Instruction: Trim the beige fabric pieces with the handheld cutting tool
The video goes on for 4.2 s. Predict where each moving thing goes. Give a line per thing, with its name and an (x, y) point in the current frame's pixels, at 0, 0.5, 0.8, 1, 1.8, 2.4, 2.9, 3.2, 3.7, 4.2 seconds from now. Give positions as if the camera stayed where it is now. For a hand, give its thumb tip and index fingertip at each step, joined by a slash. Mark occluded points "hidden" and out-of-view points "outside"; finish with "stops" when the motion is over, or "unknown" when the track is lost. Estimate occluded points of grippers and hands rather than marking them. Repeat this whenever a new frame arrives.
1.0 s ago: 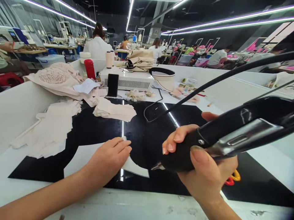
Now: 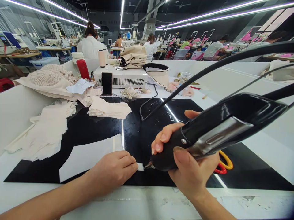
black handheld cutting tool: (218, 131) (217, 131) (217, 131) (213, 132) (216, 136) (215, 135) (198, 123) (181, 119) (189, 121) (194, 124)
left hand: (133, 166)/(135, 169) (134, 169)/(134, 172) (134, 170)/(134, 173) (136, 170)/(134, 174) (134, 168)/(135, 172) (130, 165)/(130, 170) (129, 163)/(129, 169) stops
right hand: (173, 145)/(188, 115) (172, 143)/(186, 114) (174, 142)/(188, 113) (170, 143)/(185, 113) (170, 145)/(185, 116) (170, 146)/(186, 116) (162, 133)/(177, 108) (148, 131)/(165, 106) (154, 128)/(171, 106) (158, 131)/(174, 108)

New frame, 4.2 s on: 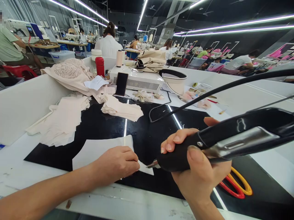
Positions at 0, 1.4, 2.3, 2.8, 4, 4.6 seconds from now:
black handheld cutting tool: (230, 139) (236, 148) (212, 134) (205, 133) (205, 133) (209, 140)
pale curved fabric piece: (105, 152) (104, 152) (126, 176) (125, 175) (123, 176) (121, 176)
left hand: (137, 164)/(135, 170) (138, 161)/(137, 164) (138, 170)/(143, 158) (137, 174)/(142, 159) (135, 175)/(142, 159) (134, 174)/(143, 157)
right hand: (186, 139)/(203, 120) (186, 149)/(207, 125) (179, 132)/(194, 130) (174, 132)/(187, 129) (173, 132)/(186, 130) (176, 140)/(186, 132)

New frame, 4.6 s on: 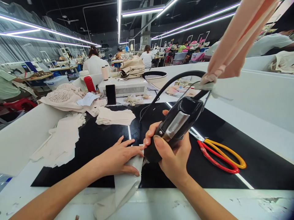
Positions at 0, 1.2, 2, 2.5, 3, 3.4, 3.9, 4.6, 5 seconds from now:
black handheld cutting tool: (175, 126) (174, 134) (189, 128) (194, 136) (194, 138) (174, 115) (154, 108) (158, 109) (154, 109)
pale curved fabric piece: (126, 182) (126, 183) (123, 169) (122, 169) (123, 172) (125, 173) stops
left hand: (137, 177)/(143, 158) (137, 177)/(146, 155) (119, 163)/(130, 168) (129, 148)/(139, 150) (127, 152)/(134, 155) (128, 154)/(136, 154) stops
right hand: (151, 133)/(160, 125) (149, 140)/(158, 127) (163, 135)/(170, 121) (166, 143)/(175, 119) (172, 144)/(178, 121) (153, 120)/(165, 105) (138, 113)/(147, 104) (140, 115)/(150, 105) (137, 114)/(148, 106)

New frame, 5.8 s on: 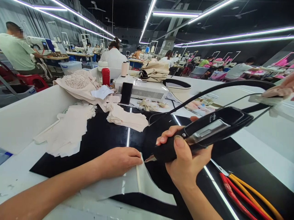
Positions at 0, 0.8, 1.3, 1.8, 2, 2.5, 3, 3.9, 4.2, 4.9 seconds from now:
black handheld cutting tool: (203, 133) (196, 135) (211, 141) (201, 140) (201, 140) (204, 140) (212, 146) (223, 150) (236, 167) (218, 158)
pale curved fabric piece: (126, 183) (126, 182) (127, 182) (128, 184) (128, 184) (127, 182) (128, 183) (124, 175) (117, 161) (115, 162)
left hand: (132, 161)/(141, 166) (132, 161)/(141, 165) (135, 167)/(144, 172) (134, 169)/(143, 177) (133, 169)/(144, 177) (131, 168)/(142, 176) (132, 168)/(143, 176) (130, 164)/(139, 170) (137, 174)/(144, 180) (136, 179)/(142, 183)
right hand: (173, 132)/(188, 120) (171, 134)/(184, 125) (181, 141)/(196, 129) (178, 142)/(191, 132) (178, 142)/(191, 133) (178, 142)/(192, 133) (181, 146)/(200, 131) (189, 149)/(207, 136) (197, 165)/(216, 145) (196, 162)/(204, 153)

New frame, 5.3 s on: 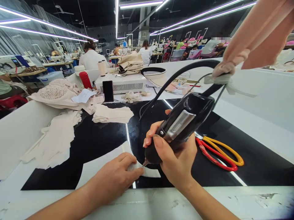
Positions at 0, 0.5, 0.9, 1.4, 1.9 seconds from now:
black handheld cutting tool: (179, 126) (175, 124) (168, 123) (171, 110) (167, 105)
pale curved fabric piece: (109, 163) (110, 163) (111, 162) (122, 166) (121, 167)
red and yellow handled scissors: (215, 150) (215, 150) (215, 150) (215, 150) (200, 143)
left hand: (132, 171)/(141, 172) (135, 172)/(143, 172) (136, 172)/(143, 172) (125, 147)/(125, 144) (127, 149)/(120, 153)
right hand: (152, 132)/(164, 128) (148, 129)/(160, 124) (145, 127)/(156, 123) (176, 129)/(166, 113) (194, 147)/(189, 139)

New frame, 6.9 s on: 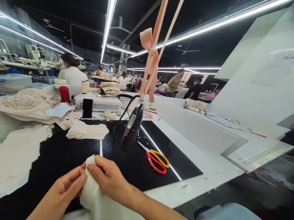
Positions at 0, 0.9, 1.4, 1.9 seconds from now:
pale curved fabric piece: (96, 193) (91, 134) (94, 130) (95, 130)
left hand: (89, 172)/(93, 179) (86, 119)/(82, 127) (84, 119)/(81, 118) (85, 119)/(85, 116)

